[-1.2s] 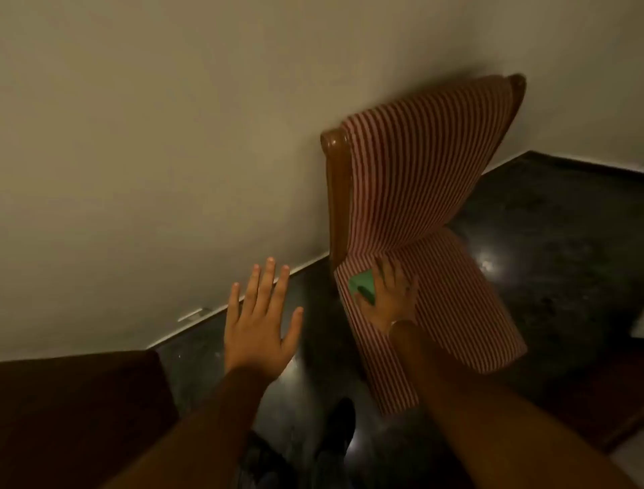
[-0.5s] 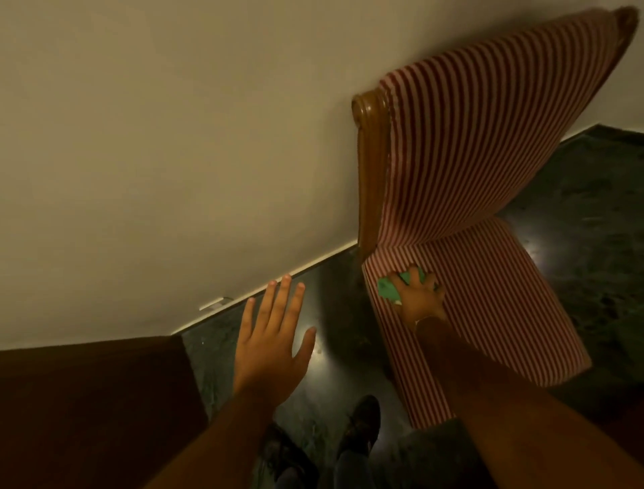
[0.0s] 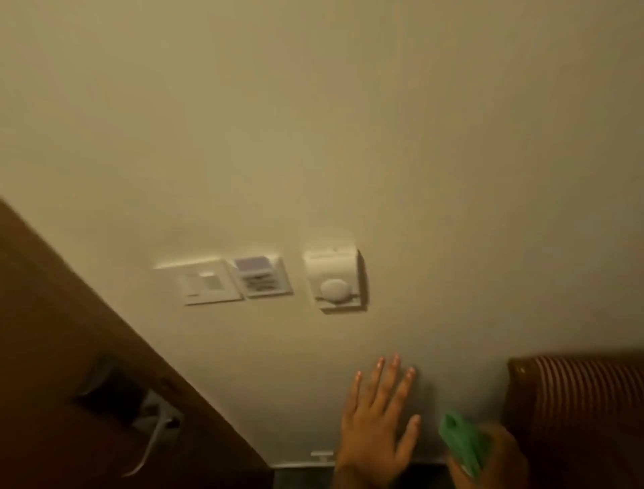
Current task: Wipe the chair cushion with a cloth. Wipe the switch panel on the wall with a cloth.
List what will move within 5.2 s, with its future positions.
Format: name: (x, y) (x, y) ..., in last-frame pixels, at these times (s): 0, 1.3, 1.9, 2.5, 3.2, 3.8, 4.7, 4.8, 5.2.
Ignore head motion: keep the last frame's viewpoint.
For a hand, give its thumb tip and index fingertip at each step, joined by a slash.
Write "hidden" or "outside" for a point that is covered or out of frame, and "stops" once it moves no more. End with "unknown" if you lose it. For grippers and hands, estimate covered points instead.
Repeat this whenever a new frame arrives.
green cloth: (465, 444) (258, 316) (264, 310) (249, 308) (237, 307) (234, 300) (238, 305) (255, 302) (245, 301)
left hand: (411, 418)/(401, 365) (146, 140)/(82, 83) (146, 143)/(96, 94) (144, 144)/(95, 96) (141, 142)/(95, 99) stops
right hand: (452, 430)/(461, 443) (244, 333)/(254, 306) (262, 322)/(267, 300) (248, 318)/(250, 295) (241, 317)/(240, 296) (239, 307)/(237, 286) (246, 315)/(241, 293) (260, 313)/(257, 288) (243, 312)/(243, 290)

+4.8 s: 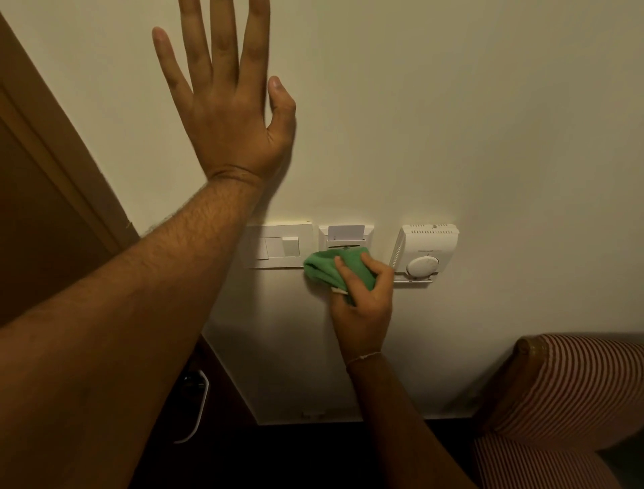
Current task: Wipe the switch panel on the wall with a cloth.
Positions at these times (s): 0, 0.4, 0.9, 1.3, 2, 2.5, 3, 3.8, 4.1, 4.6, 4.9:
green cloth: (340, 270) (330, 269) (360, 265) (303, 259) (338, 262) (361, 267) (310, 271) (331, 263) (365, 258) (536, 24) outside
left hand: (262, 71)/(225, 2) (264, 70)/(227, 6) (262, 71)/(226, 5) (263, 71)/outside (263, 72)/outside (260, 71)/(223, 5) (260, 69)/(222, 5) (259, 71)/(224, 6) (265, 71)/outside (351, 67)/outside (550, 276)/(552, 206)
right hand: (339, 282)/(345, 257) (323, 280)/(330, 257) (354, 277)/(365, 254) (305, 266)/(305, 247) (326, 272)/(337, 251) (352, 277)/(363, 259) (314, 278)/(313, 260) (325, 273)/(332, 255) (348, 270)/(361, 249) (495, 58)/outside outside

